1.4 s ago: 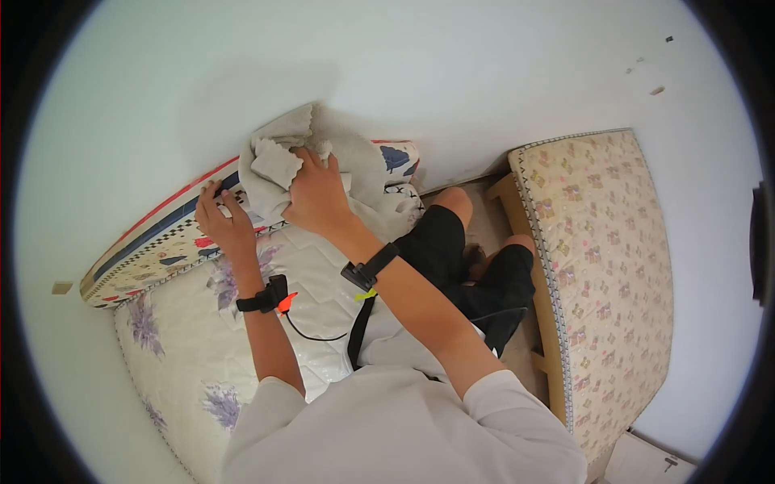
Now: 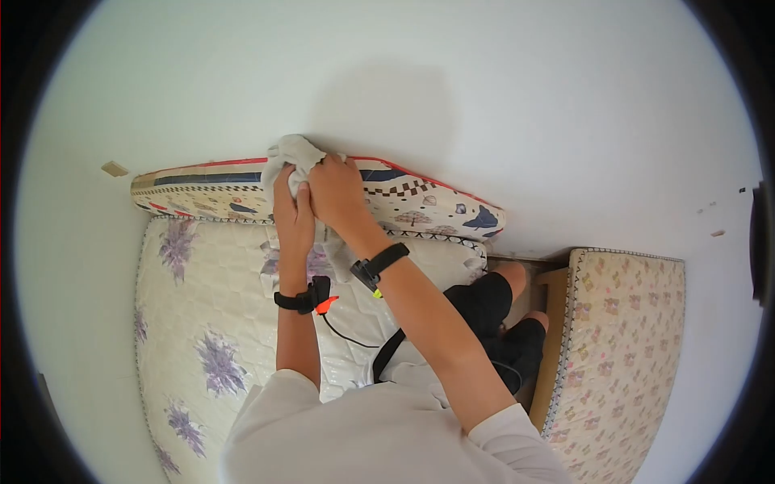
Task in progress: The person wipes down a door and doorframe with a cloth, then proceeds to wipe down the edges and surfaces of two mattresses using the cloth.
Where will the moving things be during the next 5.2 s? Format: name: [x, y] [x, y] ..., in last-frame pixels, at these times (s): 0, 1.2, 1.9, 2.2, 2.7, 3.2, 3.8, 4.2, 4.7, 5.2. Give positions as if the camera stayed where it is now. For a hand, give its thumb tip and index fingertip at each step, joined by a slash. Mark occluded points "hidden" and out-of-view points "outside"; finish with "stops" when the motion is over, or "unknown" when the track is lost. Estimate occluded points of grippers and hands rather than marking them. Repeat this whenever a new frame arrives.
light grey cloth: [297, 169] [466, 224] [421, 206] [419, 199] [425, 197] [424, 196] [423, 199] [422, 201] [438, 208] [468, 221]
left hand: [305, 186]/[295, 168] [331, 159]/[318, 159] [321, 154]/[312, 156] [318, 163]/[311, 162] [342, 163]/[334, 156] [337, 161]/[333, 160] [320, 160]/[316, 152] [321, 157]/[321, 155] [315, 157]/[317, 156] [338, 169]/[335, 162]
right hand: [313, 189]/[318, 177] [464, 221]/[482, 203] [410, 213]/[423, 177] [409, 201]/[419, 177] [413, 192]/[425, 166] [412, 194]/[425, 168] [411, 197]/[426, 171] [411, 200]/[424, 177] [436, 208]/[449, 185] [470, 214]/[485, 192]

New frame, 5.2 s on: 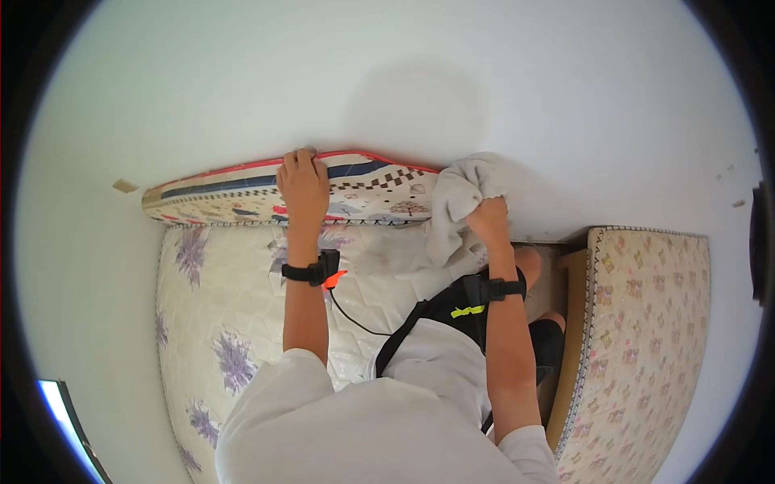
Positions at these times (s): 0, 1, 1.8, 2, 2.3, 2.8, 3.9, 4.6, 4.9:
light grey cloth: [460, 203] [475, 209] [437, 199] [485, 217] [464, 205] [465, 206] [452, 200] [460, 222] [465, 222]
right hand: [461, 195]/[477, 171] [485, 206]/[491, 205] [395, 209]/[404, 172] [489, 214]/[502, 191] [433, 233]/[437, 219] [461, 218]/[471, 193] [447, 220]/[455, 199] [462, 233]/[466, 204] [468, 231]/[478, 205]

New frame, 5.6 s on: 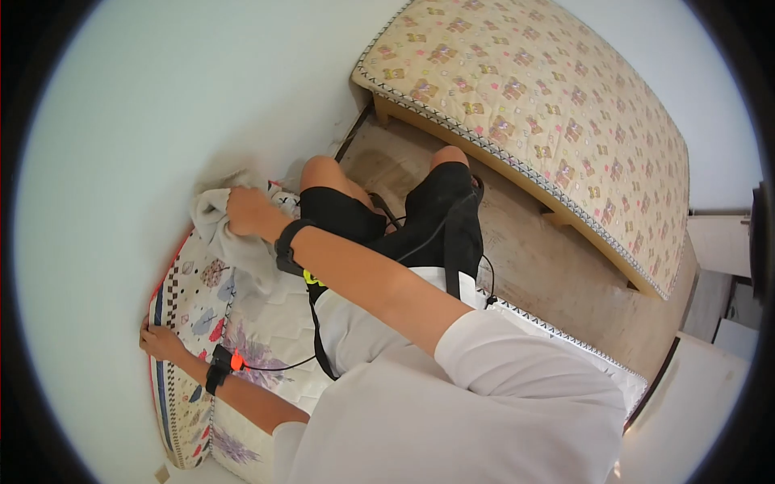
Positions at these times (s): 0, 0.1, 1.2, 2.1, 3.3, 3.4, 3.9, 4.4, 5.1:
light grey cloth: [230, 227] [227, 223] [482, 117] [426, 90] [453, 114] [453, 114] [463, 119] [463, 154] [464, 151]
yellow teddy bear print mattress: [551, 115] [551, 115] [551, 115] [551, 115] [551, 115] [551, 115] [551, 115] [522, 127] [507, 121]
left hand: [149, 327]/[145, 322] [150, 326]/[144, 323] [479, 117]/[482, 112] [419, 128]/[426, 134] [445, 128]/[435, 125] [445, 128]/[437, 126] [447, 120]/[450, 122] [459, 146]/[464, 146] [448, 129]/[448, 119]
right hand: [235, 223]/[235, 210] [233, 225]/[233, 213] [532, 102]/[532, 100] [405, 86]/[413, 83] [446, 116]/[454, 127] [445, 113]/[455, 127] [462, 121]/[471, 134] [461, 155]/[462, 162] [477, 137]/[473, 137]

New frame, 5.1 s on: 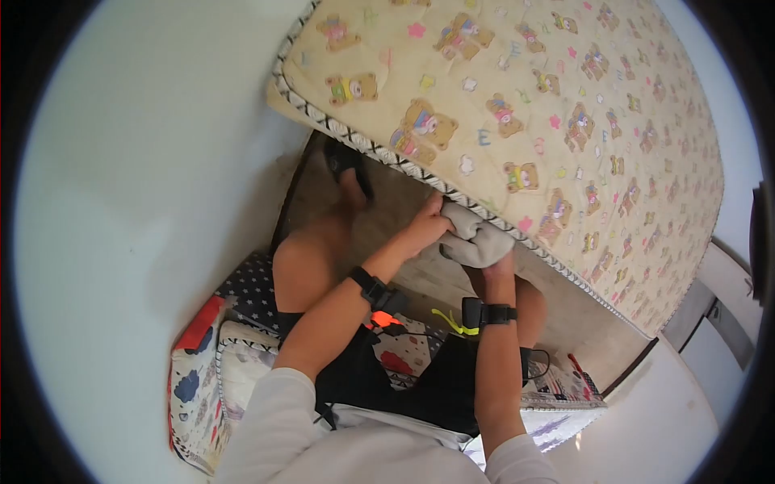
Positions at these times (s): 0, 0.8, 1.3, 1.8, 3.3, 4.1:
light grey cloth: [475, 240] [614, 234] [497, 243] [431, 230] [423, 177] [475, 146]
yellow teddy bear print mattress: [545, 133] [687, 94] [598, 119] [597, 125] [606, 94] [591, 100]
left hand: [456, 229]/[459, 189] [464, 172]/[492, 155] [422, 180]/[464, 151] [442, 197]/[477, 155] [444, 216]/[497, 168] [420, 170]/[494, 157]
right hand: [500, 221]/[493, 208] [663, 259]/[658, 229] [533, 239]/[522, 219] [473, 197]/[478, 188] [423, 219]/[432, 192] [509, 167]/[528, 149]

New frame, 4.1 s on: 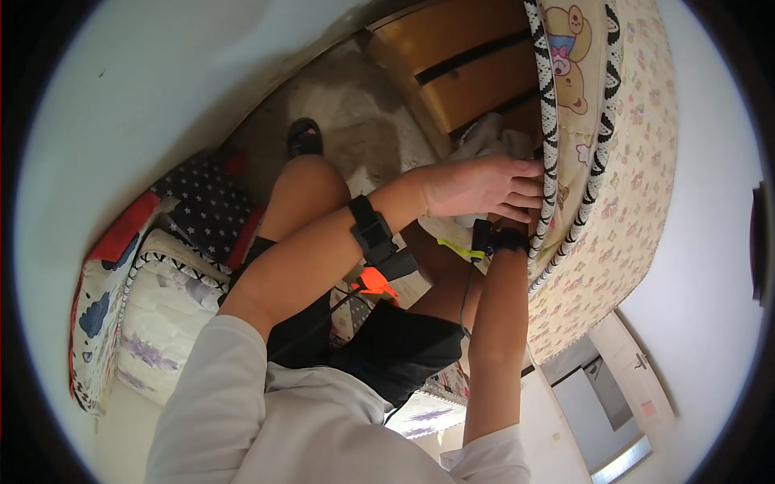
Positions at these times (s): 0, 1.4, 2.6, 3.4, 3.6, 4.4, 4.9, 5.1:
light grey cloth: [484, 145] [503, 226] [473, 154] [556, 204] [531, 183] [525, 177] [519, 177] [515, 182]
yellow teddy bear print mattress: [605, 169] [590, 206] [581, 182] stops
left hand: [529, 161]/[560, 179] [434, 114]/[437, 119] [429, 116]/[417, 110] [433, 115]/[419, 111] [437, 116]/[420, 111] [439, 114]/[420, 111] [453, 121]/[423, 117] [442, 109]/[415, 98]
right hand: [507, 177]/[526, 171] [522, 248]/[542, 237] [459, 156]/[492, 150] [576, 215]/[590, 220] [526, 189]/[537, 192] [513, 167]/[530, 153] [488, 181]/[512, 170] [491, 177]/[516, 167]

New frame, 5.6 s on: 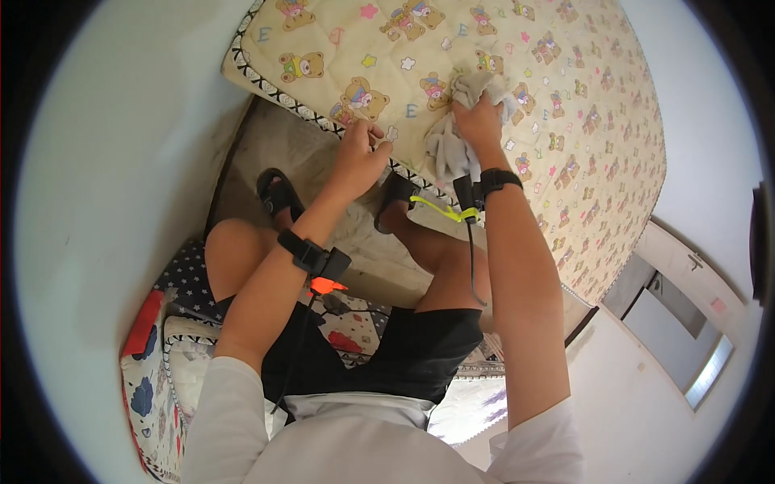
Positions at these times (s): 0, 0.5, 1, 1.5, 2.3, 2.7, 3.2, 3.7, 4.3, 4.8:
light grey cloth: [470, 121] [492, 84] [490, 102] [444, 174] [439, 162] [442, 157] [449, 144] [461, 129] [441, 171] [438, 161]
left hand: [387, 145]/[377, 134] [391, 152]/[384, 141] [392, 150]/[385, 141] [415, 220]/[417, 214] [438, 256]/[437, 253] [441, 245]/[439, 254] [440, 240]/[439, 245] [455, 235]/[455, 232] [433, 247]/[420, 255] [443, 209]/[429, 213]
right hand: [453, 104]/[480, 87] [478, 62]/[503, 50] [473, 87]/[490, 62] [442, 139]/[464, 124] [437, 129]/[474, 121] [443, 121]/[479, 119] [447, 111]/[483, 111] [457, 96]/[494, 99] [416, 164]/[453, 142] [416, 153]/[452, 136]

